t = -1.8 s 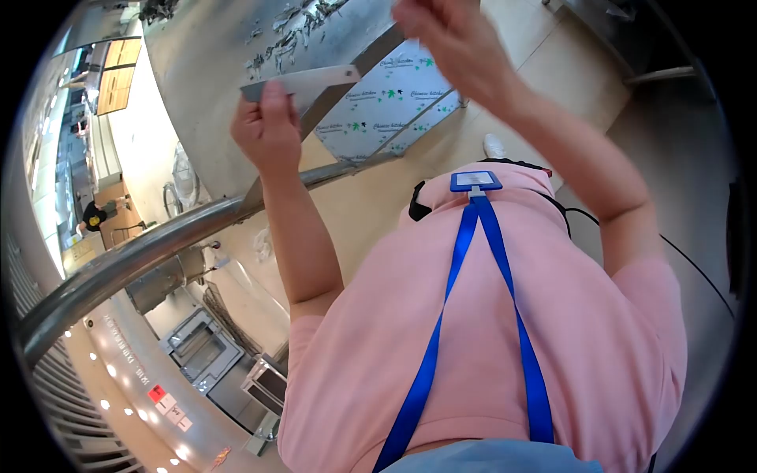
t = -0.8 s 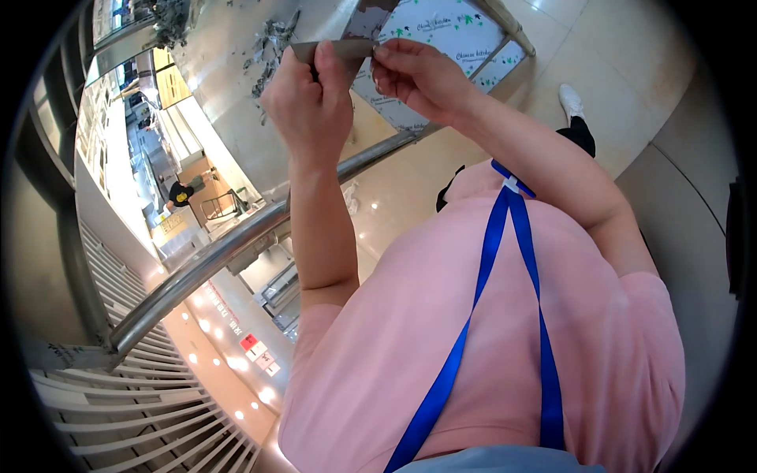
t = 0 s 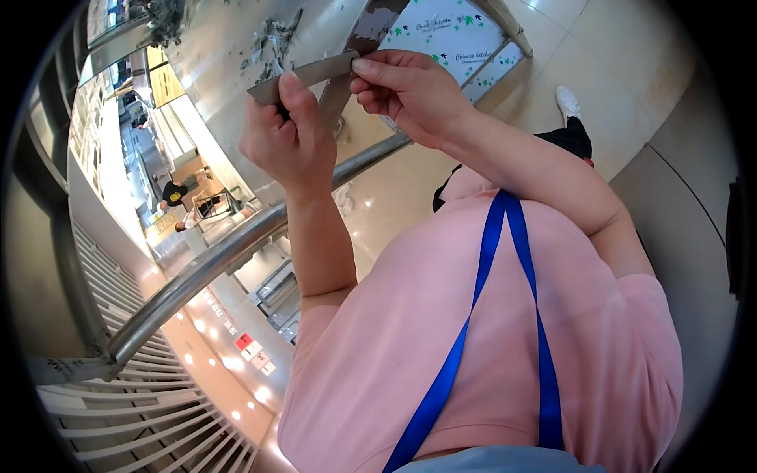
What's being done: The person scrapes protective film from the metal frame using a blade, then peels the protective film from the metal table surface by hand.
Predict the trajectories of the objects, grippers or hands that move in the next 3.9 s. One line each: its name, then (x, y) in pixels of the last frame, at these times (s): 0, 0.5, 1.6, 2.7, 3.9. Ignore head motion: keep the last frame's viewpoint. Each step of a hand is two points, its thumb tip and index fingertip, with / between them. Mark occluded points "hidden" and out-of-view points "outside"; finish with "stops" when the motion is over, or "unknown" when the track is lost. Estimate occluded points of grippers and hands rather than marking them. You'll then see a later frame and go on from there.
flat metal scraper blade: (304, 76) (300, 79) (323, 69) (312, 62) (308, 65)
left hand: (292, 75)/(297, 91) (283, 80)/(295, 97) (315, 65)/(313, 96) (300, 64)/(302, 76) (298, 67)/(303, 79)
right hand: (361, 60)/(351, 70) (356, 52)/(351, 64) (374, 50)/(367, 61) (371, 35)/(366, 46) (366, 30)/(364, 41)

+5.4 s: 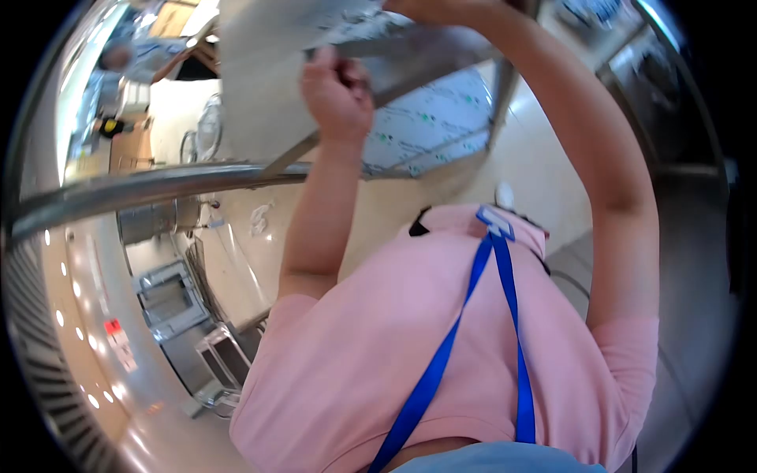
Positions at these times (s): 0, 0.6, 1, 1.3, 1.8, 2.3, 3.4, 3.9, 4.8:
flat metal scraper blade: (352, 50) (295, 95) (290, 106) (347, 107) hidden hidden (389, 114) (434, 89) (419, 55)
round wooden stool: (203, 50) (203, 50) (203, 50) (203, 50) (291, 155) (289, 163) (329, 250) (356, 225) (356, 225)
left hand: (320, 47)/(334, 65) (278, 101)/(307, 111) (252, 233)/(257, 219) (278, 200)/(282, 200) (310, 171)/(314, 170) (313, 182)/(314, 180) (339, 214)/(340, 208) (436, 88)/(427, 86) (429, 45)/(409, 53)
right hand: outside (316, 77)/(325, 65) (297, 101)/(297, 89) (315, 74)/(328, 62) (345, 83)/(356, 54) (333, 73)/(340, 58) (406, 136)/(404, 128) (457, 97)/(453, 95) (443, 71)/(435, 71)

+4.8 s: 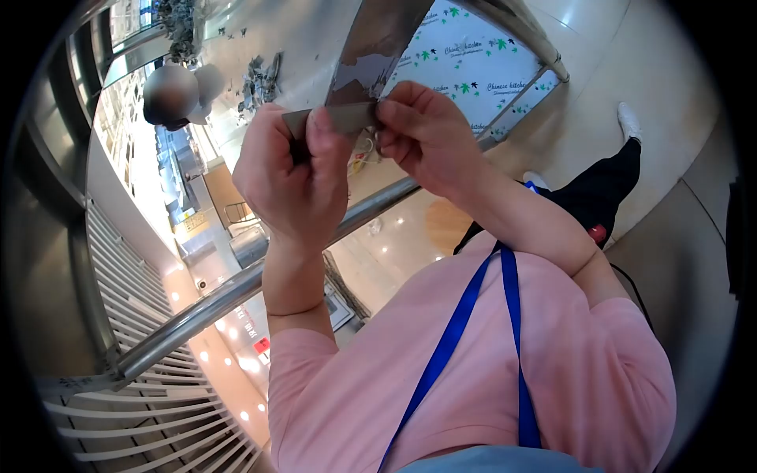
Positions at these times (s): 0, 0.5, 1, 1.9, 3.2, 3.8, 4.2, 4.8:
flat metal scraper blade: (332, 119) (354, 98) (347, 122) (340, 119) (350, 114) (345, 130) (357, 104) (351, 105)
left hand: (321, 110)/(310, 140) (337, 93)/(330, 127) (326, 112)/(321, 143) (314, 118)/(313, 147) (327, 121)/(319, 148) (326, 124)/(318, 150) (359, 108)/(353, 122) (349, 108)/(345, 116)
right hand: (389, 101)/(385, 102) (409, 76)/(408, 80) (401, 110)/(398, 124) (404, 79)/(406, 102) (402, 67)/(413, 88) (397, 108)/(401, 129) (422, 82)/(421, 104) (416, 68)/(421, 92)

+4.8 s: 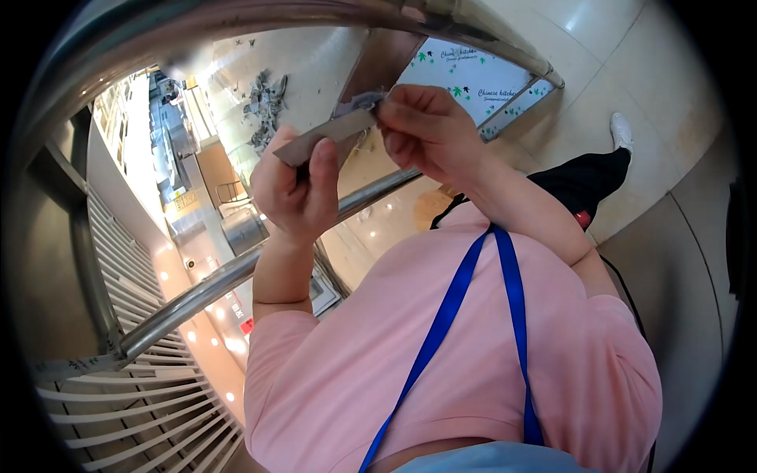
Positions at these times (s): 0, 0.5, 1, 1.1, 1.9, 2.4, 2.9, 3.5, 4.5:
flat metal scraper blade: (326, 134) (324, 142) (336, 134) (333, 135) (329, 139) (338, 118) (394, 162) (404, 127) (417, 105)
left hand: (325, 137)/(321, 143) (310, 146)/(310, 168) (320, 139)/(326, 162) (316, 140)/(323, 163) (319, 142)/(317, 164) (324, 125)/(328, 139) (377, 168)/(372, 182) (381, 158)/(392, 164) (398, 127)/(424, 120)
right hand: (386, 100)/(390, 121) (373, 121)/(384, 136) (386, 104)/(394, 127) (385, 102)/(394, 124) (374, 96)/(388, 116) (392, 89)/(405, 108) (435, 166)/(410, 109) (460, 101)/(451, 101) (445, 77)/(449, 81)

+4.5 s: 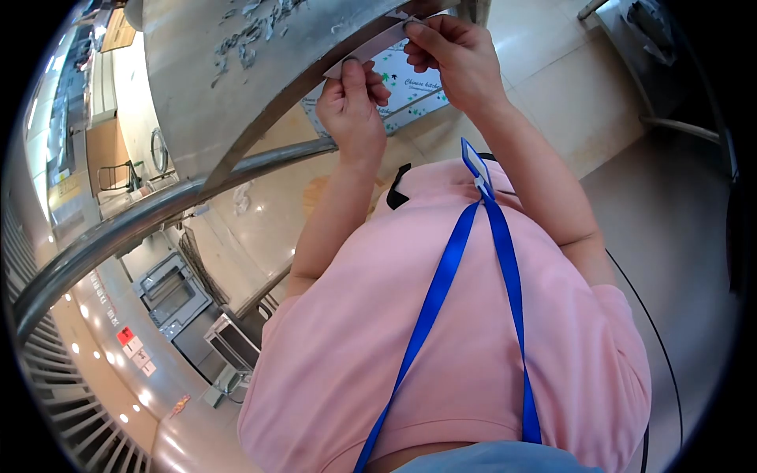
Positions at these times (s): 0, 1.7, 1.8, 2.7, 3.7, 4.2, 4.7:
flat metal scraper blade: (370, 48) (358, 65) (359, 78) hidden (317, 159) (393, 170) (398, 142)
left hand: (345, 64)/(369, 68) (329, 85)/(351, 87) (324, 99)/(344, 98) unknown
right hand: (412, 28)/(410, 36) (395, 42)/(393, 43) (397, 37)/(396, 41) unknown

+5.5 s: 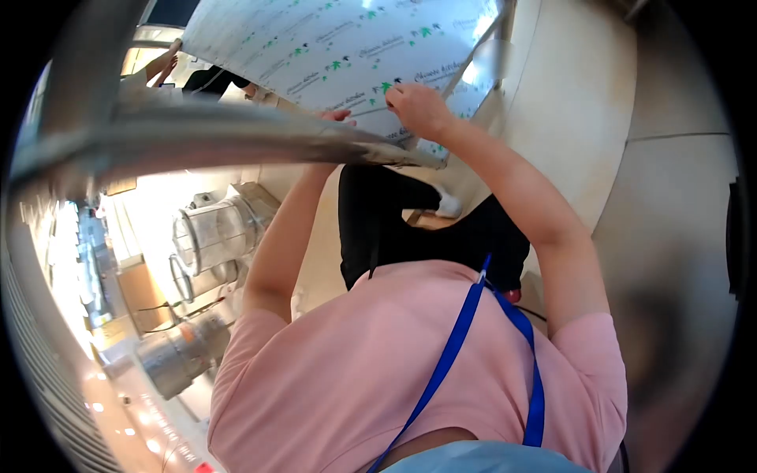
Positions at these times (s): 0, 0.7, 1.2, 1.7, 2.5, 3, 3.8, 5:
left hand: (350, 122)/(346, 114) (350, 157)/(346, 152) (362, 163)/(358, 153) (356, 156)/(350, 152) (355, 161)/(352, 148) (361, 163)/(359, 145) (365, 155)/(362, 145) (357, 154)/(357, 142)
right hand: (398, 104)/(395, 103) (379, 126)/(370, 124) (388, 136)/(374, 130) (386, 137)/(371, 131) (388, 136)/(372, 130) (398, 132)/(382, 126) (407, 131)/(390, 123) (399, 136)/(385, 130)

